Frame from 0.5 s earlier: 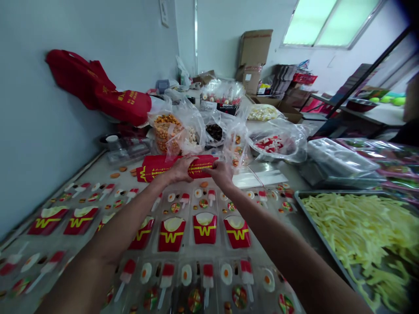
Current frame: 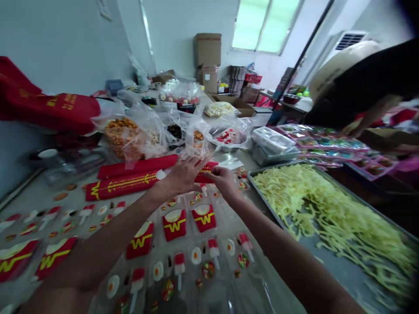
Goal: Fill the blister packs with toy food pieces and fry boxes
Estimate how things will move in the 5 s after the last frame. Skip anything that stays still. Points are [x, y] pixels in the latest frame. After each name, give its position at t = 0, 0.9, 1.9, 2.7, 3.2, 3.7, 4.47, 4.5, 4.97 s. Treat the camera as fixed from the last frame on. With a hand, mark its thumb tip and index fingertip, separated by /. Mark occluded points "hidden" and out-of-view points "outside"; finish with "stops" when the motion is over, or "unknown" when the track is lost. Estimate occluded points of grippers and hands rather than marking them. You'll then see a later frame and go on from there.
stack of red fry boxes: [205, 173] [256, 191] stops
red fry box with yellow W: hidden [309, 190] [286, 203] [298, 224] [321, 240] [335, 224] [304, 223] [304, 224] [311, 244]
left hand: [204, 186]/[207, 159] [306, 210]/[308, 174] [290, 216]/[290, 184] [305, 241]/[303, 203] [316, 248]/[325, 219] [343, 242]/[344, 209] [306, 238]/[308, 205] [305, 238]/[307, 207] [314, 251]/[338, 239]
right hand: [204, 172]/[213, 180] [320, 196]/[311, 198] [361, 253]/[356, 252] [346, 271]/[341, 268] [367, 261]/[366, 260] [365, 231]/[355, 226] [320, 255]/[317, 260] [319, 253]/[316, 259] [324, 250]/[319, 255]

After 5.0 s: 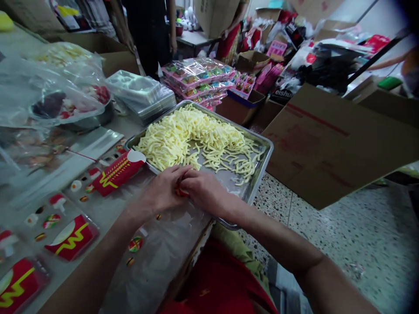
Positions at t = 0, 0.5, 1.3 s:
red fry box with yellow W: [179, 190] [183, 189] [166, 176]
small bunch of yellow toy fries: hidden [186, 190] [168, 180]
left hand: [185, 193]/[197, 172] [192, 195]/[191, 169] [181, 186]/[168, 156]

